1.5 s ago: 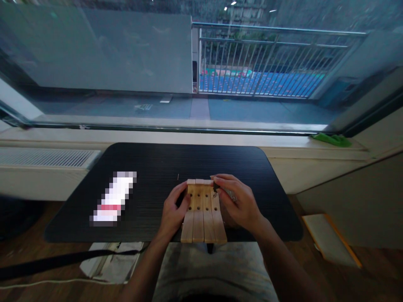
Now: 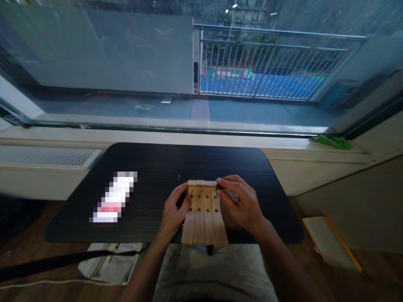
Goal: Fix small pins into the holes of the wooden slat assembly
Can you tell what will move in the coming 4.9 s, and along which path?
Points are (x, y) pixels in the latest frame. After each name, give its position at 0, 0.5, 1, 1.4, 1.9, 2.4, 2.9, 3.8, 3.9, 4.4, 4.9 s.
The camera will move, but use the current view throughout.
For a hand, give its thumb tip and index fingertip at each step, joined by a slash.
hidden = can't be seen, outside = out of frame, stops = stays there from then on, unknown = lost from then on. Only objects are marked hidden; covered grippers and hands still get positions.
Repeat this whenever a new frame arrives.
left hand: (189, 195)/(190, 186) (189, 195)/(191, 189) (185, 192)/(187, 198) (188, 194)/(184, 202) (185, 192)/(187, 194) stops
right hand: (220, 190)/(213, 181) (222, 194)/(213, 185) (223, 193)/(213, 184) (224, 193)/(216, 183) (224, 192)/(217, 184) (225, 191)/(217, 184) (223, 191)/(217, 182) (222, 189)/(213, 179) (222, 189)/(213, 179) (225, 188)/(216, 178) (226, 187)/(219, 174)

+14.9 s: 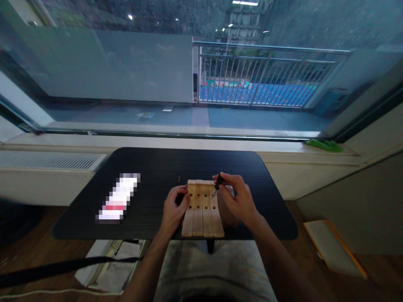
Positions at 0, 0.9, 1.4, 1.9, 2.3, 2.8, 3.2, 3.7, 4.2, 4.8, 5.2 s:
right hand: (221, 187)/(218, 175) (220, 187)/(216, 176) (219, 188)/(215, 177) (220, 187)/(214, 176) (221, 186)/(217, 176) (217, 186)/(213, 174) (218, 186)/(211, 175) (219, 187)/(212, 176) (218, 187)/(211, 177) (217, 186)/(211, 178) (214, 188)/(210, 180)

